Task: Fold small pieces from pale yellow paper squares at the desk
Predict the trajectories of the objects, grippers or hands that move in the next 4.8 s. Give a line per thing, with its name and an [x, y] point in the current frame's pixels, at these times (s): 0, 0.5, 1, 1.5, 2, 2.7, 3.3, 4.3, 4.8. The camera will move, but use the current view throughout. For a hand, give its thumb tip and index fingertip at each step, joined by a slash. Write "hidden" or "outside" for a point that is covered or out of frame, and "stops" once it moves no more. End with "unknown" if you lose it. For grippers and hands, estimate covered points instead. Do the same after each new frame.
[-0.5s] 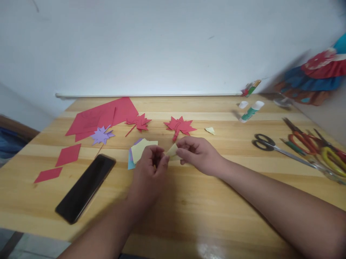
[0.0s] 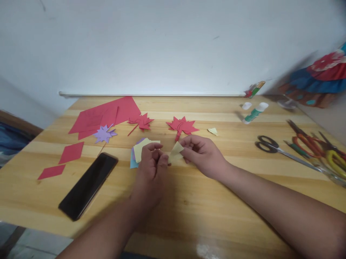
pale yellow folded paper piece: [176, 152] [178, 151] [182, 146] [182, 149] [176, 154] [172, 155] [172, 156] [174, 158] [175, 157]
left hand: [165, 155]/[161, 148] [170, 157]/[162, 148] [171, 158]/[171, 152] [178, 161]/[173, 165] [172, 156]/[169, 149] [175, 155]/[169, 162] [176, 158]/[171, 163] [175, 160]/[167, 163] [178, 158]/[171, 163]
right hand: [176, 151]/[179, 150] [176, 147]/[182, 151] [184, 140]/[188, 145] [180, 143]/[186, 149] [176, 152]/[182, 154] [173, 158]/[177, 160] [174, 159]/[179, 161] [173, 162]/[180, 164] [176, 158]/[180, 163]

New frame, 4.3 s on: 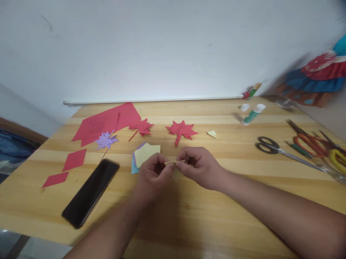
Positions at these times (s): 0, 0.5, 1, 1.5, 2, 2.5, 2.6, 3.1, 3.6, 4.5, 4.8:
pale yellow folded paper piece: [174, 163] [175, 161] [181, 164] [181, 165] [178, 167] [181, 166] [180, 164] [180, 158] [179, 157] [176, 159] [176, 161]
left hand: [175, 165]/[167, 167] [177, 163]/[171, 167] [174, 162]/[172, 167] [172, 163]/[172, 164] [163, 168]/[164, 164] [174, 171]/[173, 170] [172, 166]/[169, 165] [170, 163]/[169, 162] [169, 163]/[171, 161] [169, 166]/[169, 168] [169, 168]/[167, 170]
right hand: [173, 166]/[180, 168] [176, 162]/[180, 167] [177, 164]/[178, 170] [178, 163]/[180, 168] [178, 166]/[180, 171] [178, 166]/[180, 171] [177, 165]/[177, 167] [176, 161]/[176, 163] [177, 160]/[180, 165] [175, 162]/[179, 167] [174, 163]/[177, 168]

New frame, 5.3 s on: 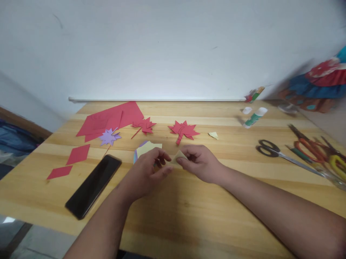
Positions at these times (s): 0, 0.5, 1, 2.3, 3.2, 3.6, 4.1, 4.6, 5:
pale yellow folded paper piece: [177, 159] [177, 157] [176, 160] [175, 161] [178, 166] [178, 167] [180, 170] [179, 168] [176, 163]
left hand: [170, 165]/[169, 162] [168, 162]/[167, 166] [165, 166]/[166, 169] [171, 160]/[172, 162] [175, 163]/[171, 167] [176, 163]/[173, 165] [177, 166]/[175, 168] [176, 163]/[173, 166] [173, 159]/[169, 162]

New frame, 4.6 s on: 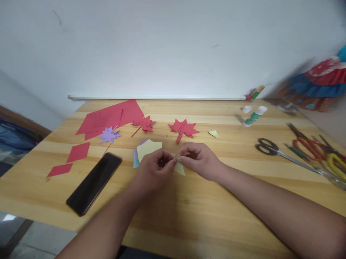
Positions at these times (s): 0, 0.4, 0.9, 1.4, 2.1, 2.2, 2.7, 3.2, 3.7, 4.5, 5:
pale yellow folded paper piece: [178, 165] [176, 160] [173, 157] [172, 154] [178, 166] [180, 169] [181, 171] [181, 170] [182, 170] stops
left hand: [176, 160]/[172, 164] [173, 157]/[169, 160] [170, 154]/[166, 157] [171, 153]/[166, 150] [176, 166]/[175, 156] [176, 167]/[177, 158] [173, 173]/[175, 179] [170, 184]/[172, 187] [173, 187]/[175, 188] [177, 182]/[173, 188] [176, 180]/[175, 185]
right hand: [176, 158]/[180, 160] [175, 161]/[179, 161] [174, 163]/[182, 166] [175, 157]/[179, 158] [176, 162]/[179, 160] [179, 164]/[180, 162] [183, 165]/[175, 160] [184, 165]/[179, 168] [183, 166]/[181, 171] [186, 168]/[188, 174] [191, 168]/[185, 175]

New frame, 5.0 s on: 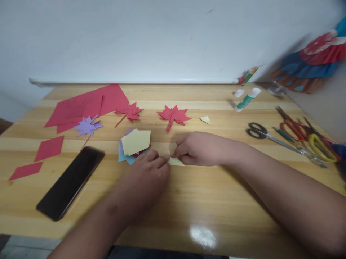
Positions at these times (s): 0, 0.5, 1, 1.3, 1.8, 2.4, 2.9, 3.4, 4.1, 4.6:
left hand: [167, 172]/[165, 176] [167, 170]/[167, 175] [166, 169]/[173, 161] [164, 170]/[173, 162] [165, 171]/[172, 164] [165, 171]/[173, 164] [168, 173]/[172, 168] [169, 169]/[173, 168] [167, 160]/[166, 159] [164, 159]/[165, 155]
right hand: [182, 157]/[176, 165] [185, 153]/[173, 158] [185, 156]/[178, 163] [188, 162]/[187, 169] [192, 162]/[194, 172] [197, 168]/[202, 177] [186, 160]/[185, 163] [184, 162]/[185, 163] [176, 157]/[179, 158] [176, 161]/[169, 155]

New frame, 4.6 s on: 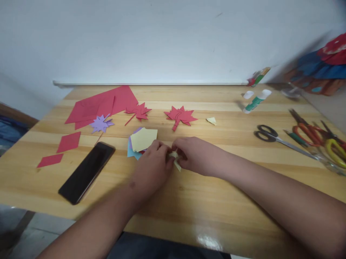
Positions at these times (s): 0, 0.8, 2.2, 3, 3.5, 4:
pale yellow folded paper piece: [176, 160] [176, 162] [168, 148] [168, 150] [169, 145] [170, 148]
left hand: [170, 157]/[170, 153] [169, 158]/[169, 159] [162, 142]/[164, 142] [162, 144]/[165, 145] [164, 146]/[172, 143] [164, 145]/[170, 144]
right hand: [181, 159]/[174, 154] [181, 161]/[175, 155] [164, 145]/[172, 148] [163, 144]/[169, 150] [167, 140]/[167, 147] [168, 141]/[168, 148]

